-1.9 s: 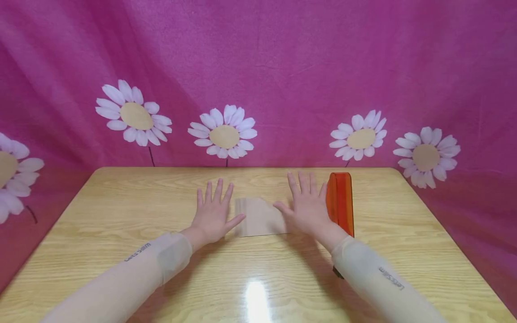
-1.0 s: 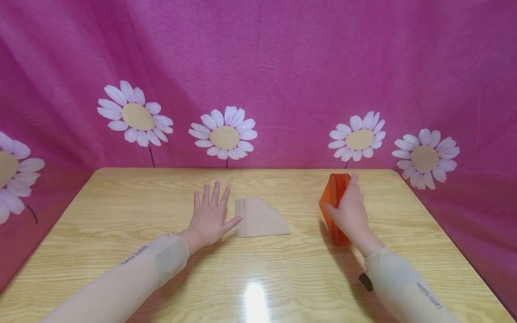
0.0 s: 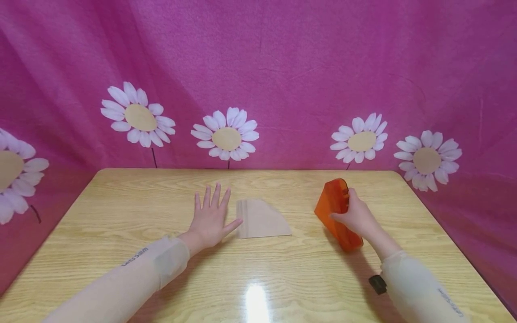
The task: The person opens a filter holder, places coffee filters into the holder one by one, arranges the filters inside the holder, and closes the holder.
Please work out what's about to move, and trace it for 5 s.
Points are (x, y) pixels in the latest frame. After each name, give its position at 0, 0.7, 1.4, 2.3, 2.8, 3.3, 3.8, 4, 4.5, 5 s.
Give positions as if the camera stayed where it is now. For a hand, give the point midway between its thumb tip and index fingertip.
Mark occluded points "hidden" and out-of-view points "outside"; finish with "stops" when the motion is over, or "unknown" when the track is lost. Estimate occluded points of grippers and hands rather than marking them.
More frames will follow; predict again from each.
orange filter holder with hinged lid: (335, 213) (323, 225) (304, 228) (282, 224) (275, 221) (271, 222) (270, 221) (269, 221) (270, 225) (265, 224)
stack of brown paper coffee filters: (262, 220) (262, 220) hidden (246, 213) (234, 203) (229, 198) stops
right hand: (336, 202) (324, 222) (306, 224) (287, 223) (279, 220) (275, 220) (274, 220) (270, 215) (258, 197) (256, 196)

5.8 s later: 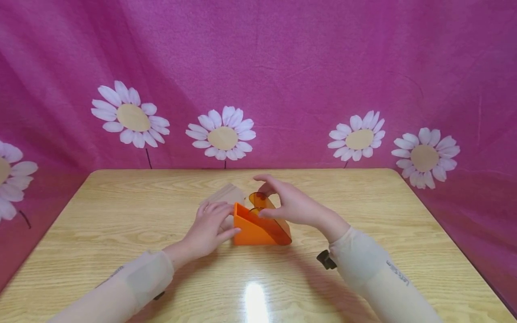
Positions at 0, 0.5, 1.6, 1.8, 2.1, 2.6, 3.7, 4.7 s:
orange filter holder with hinged lid: (259, 225) (258, 226) (251, 228) (249, 228) (245, 229) (241, 229) (239, 230) (236, 231)
left hand: (246, 219) (243, 219) (231, 223) (228, 223) (223, 222) (217, 222) (217, 223) (205, 223)
right hand: (259, 194) (266, 199) (272, 199) (272, 198) (272, 198) (271, 199) (272, 201) (281, 210)

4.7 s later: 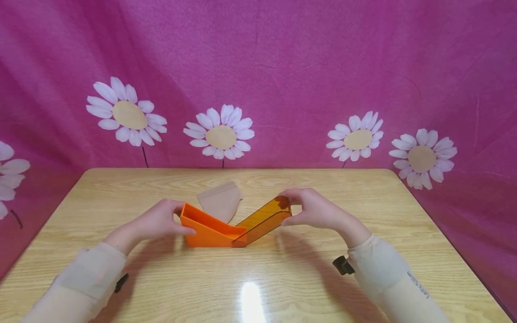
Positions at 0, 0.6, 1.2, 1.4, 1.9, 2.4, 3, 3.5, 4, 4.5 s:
stack of brown paper coffee filters: (221, 200) (221, 200) (221, 200) (220, 201) (236, 199) (260, 191) (269, 194) (287, 198) (291, 217) (299, 221)
right hand: (280, 210) (285, 212) (247, 209) (238, 218) (256, 208) (270, 208) (282, 211) (296, 216) (299, 221) (293, 225)

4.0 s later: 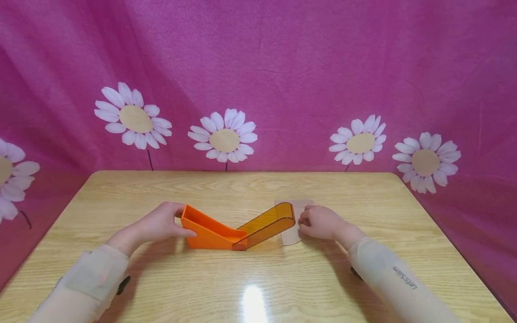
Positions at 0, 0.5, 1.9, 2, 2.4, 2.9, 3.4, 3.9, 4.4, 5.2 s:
orange filter holder with hinged lid: (235, 234) (234, 234) (251, 219) (252, 219) (257, 216) stops
stack of brown paper coffee filters: (293, 220) (301, 223) (305, 228) stops
brown paper coffee filter: hidden hidden hidden hidden hidden hidden (320, 225) (330, 222) (344, 194) (308, 156)
left hand: (204, 225) (204, 225) (223, 209) (224, 208) (230, 205) stops

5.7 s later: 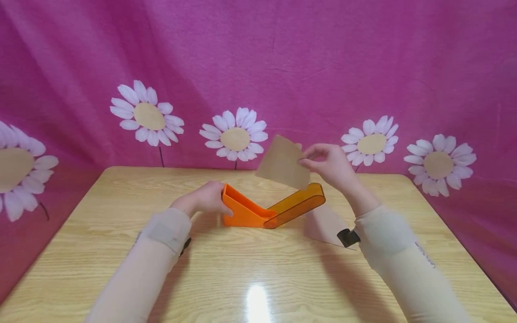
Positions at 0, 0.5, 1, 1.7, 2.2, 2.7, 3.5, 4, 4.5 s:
brown paper coffee filter: (284, 163) (266, 179) (260, 186) (254, 196) (250, 199) stops
right hand: (302, 161) (282, 173) (275, 179) (267, 190) (261, 194) (260, 197) (258, 200) (292, 167) (336, 196)

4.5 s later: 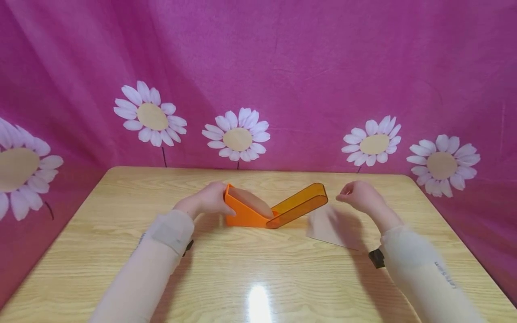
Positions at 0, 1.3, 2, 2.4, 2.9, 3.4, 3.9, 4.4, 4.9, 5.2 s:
brown paper coffee filter: hidden (335, 221) (351, 206) (355, 191) (355, 172) (346, 158) (316, 149) (284, 164) (268, 179) (264, 184)
right hand: (338, 197) (345, 213) (360, 199) (365, 187) (367, 171) (362, 160) (335, 151) (302, 162) (284, 176) (279, 179)

